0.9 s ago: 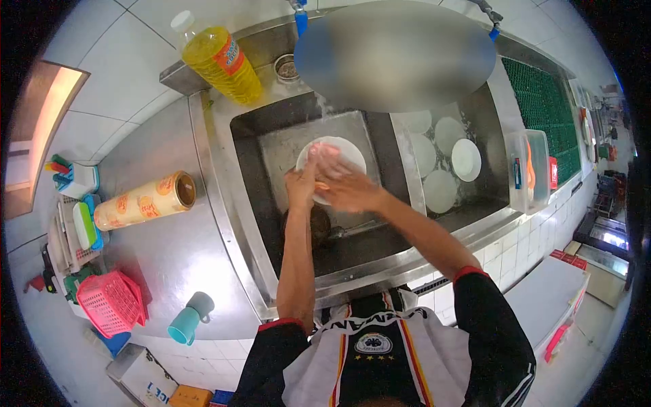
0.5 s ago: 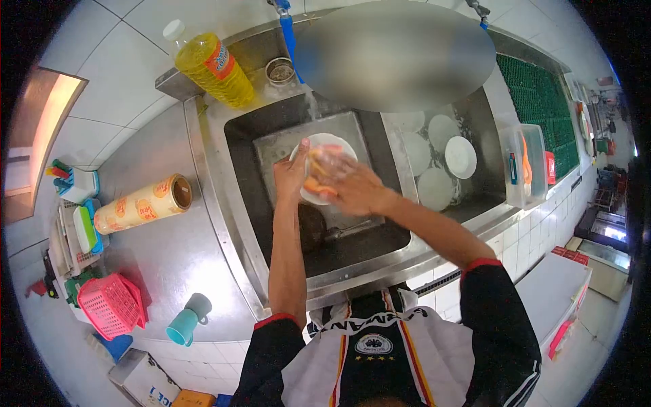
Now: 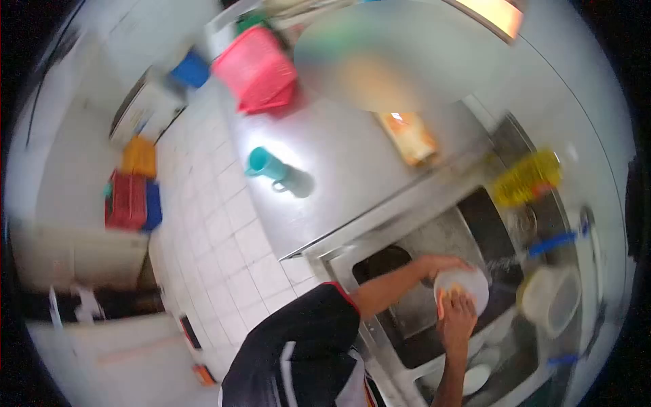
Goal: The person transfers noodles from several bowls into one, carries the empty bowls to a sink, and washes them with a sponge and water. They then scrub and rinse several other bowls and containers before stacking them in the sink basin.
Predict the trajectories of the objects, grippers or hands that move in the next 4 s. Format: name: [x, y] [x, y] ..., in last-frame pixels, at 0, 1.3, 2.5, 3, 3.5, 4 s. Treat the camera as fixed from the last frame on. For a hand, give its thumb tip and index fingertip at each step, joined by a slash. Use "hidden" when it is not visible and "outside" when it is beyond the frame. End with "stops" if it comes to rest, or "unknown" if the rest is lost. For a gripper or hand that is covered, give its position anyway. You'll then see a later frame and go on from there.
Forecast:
white bowl: [462, 291] [499, 262] [510, 375] [508, 369] [496, 365] [492, 360]
orange sponge: [450, 298] [491, 269] [549, 294] stops
left hand: [473, 269]/[473, 281] [478, 245]/[481, 246] [504, 355]/[500, 352] [495, 367]/[493, 363] [475, 372]/[476, 369] [467, 366]/[473, 363]
right hand: [442, 307]/[448, 291] [499, 277]/[515, 267] [596, 337]/[591, 340] [590, 349]/[585, 350] [508, 360]/[510, 353] [488, 366]/[491, 364]

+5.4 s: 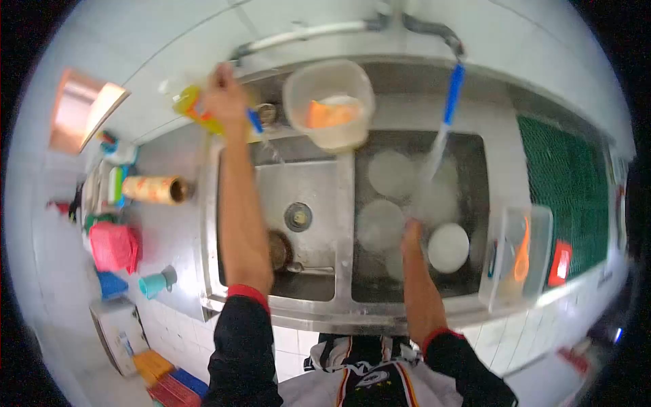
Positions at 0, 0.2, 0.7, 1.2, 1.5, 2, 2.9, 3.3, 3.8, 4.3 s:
white bowl: [432, 201] [436, 203] [436, 203] [436, 203] [436, 203] [436, 202] [408, 219] [410, 213] [410, 213] hidden
white bowl: [449, 247] [449, 247] [449, 247] [449, 247] [449, 247] [449, 247] [443, 251] [432, 261] [434, 252] [420, 211]
white bowl: [401, 260] [401, 260] [401, 260] [401, 260] [401, 260] [401, 260] [401, 260] [414, 263] [431, 266] hidden
white bowl: [380, 225] [380, 225] [390, 222] [388, 222] [394, 221] [395, 224] hidden hidden hidden hidden
left hand: [229, 65]/[219, 67] [225, 68]/[225, 63] [387, 219]/[383, 204] [376, 229]/[368, 223] [379, 224]/[374, 223] [382, 234]/[376, 228] [401, 214]/[382, 205] [416, 259]/[405, 261] [417, 258]/[413, 255] [400, 202]/[389, 213]
right hand: [409, 216]/[405, 213] [397, 225]/[400, 220] [401, 227]/[405, 223] [458, 55]/[455, 38] [453, 48]/[459, 43] [438, 209]/[452, 202] [440, 242]/[450, 227] [429, 247]/[440, 239] [445, 250]/[455, 242] [430, 214]/[435, 207]

